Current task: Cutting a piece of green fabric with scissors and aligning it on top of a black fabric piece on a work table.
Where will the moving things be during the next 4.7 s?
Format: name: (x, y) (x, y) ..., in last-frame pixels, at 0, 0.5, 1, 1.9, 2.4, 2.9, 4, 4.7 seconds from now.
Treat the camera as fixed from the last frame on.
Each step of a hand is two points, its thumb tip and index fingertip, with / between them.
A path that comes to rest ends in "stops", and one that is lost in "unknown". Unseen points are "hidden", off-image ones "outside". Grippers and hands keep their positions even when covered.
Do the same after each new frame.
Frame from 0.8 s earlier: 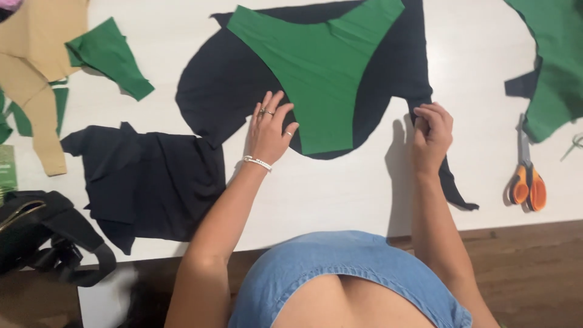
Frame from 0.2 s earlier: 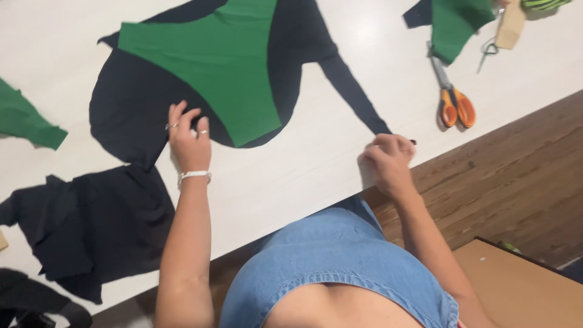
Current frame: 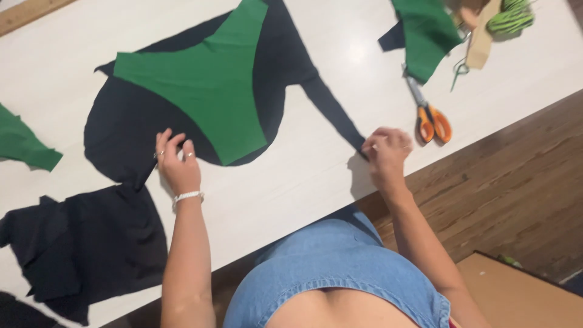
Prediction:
T-shaped green fabric piece: (18, 139) (18, 139) (18, 139) (18, 139) outside hidden outside (348, 44)
left hand: (189, 143)/(184, 138) (206, 162)/(203, 157) (151, 188)/(148, 182) (4, 136)/(1, 115) outside unknown
right hand: (367, 145)/(370, 149) (451, 78)/(475, 46) (334, 87)/(325, 81) (219, 166)/(215, 160) (261, 180)/(258, 173) (70, 169)/(62, 89) outside (413, 105)/(402, 100)

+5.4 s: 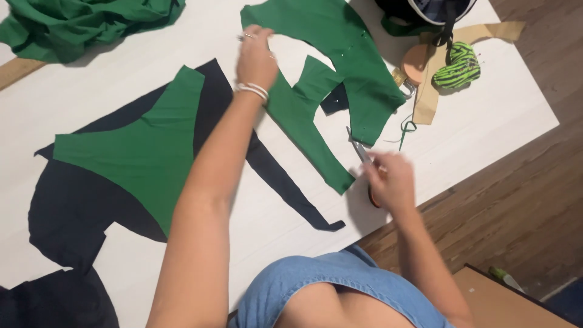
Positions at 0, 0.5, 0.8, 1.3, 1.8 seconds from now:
left hand: (263, 57)/(272, 37) (228, 110)/(215, 87) (46, 281)/(13, 284) outside (74, 272)/(69, 257)
right hand: (364, 164)/(364, 153) (402, 143)/(401, 136) (367, 158)/(364, 152) (229, 234)/(222, 230) (188, 236)/(183, 221)

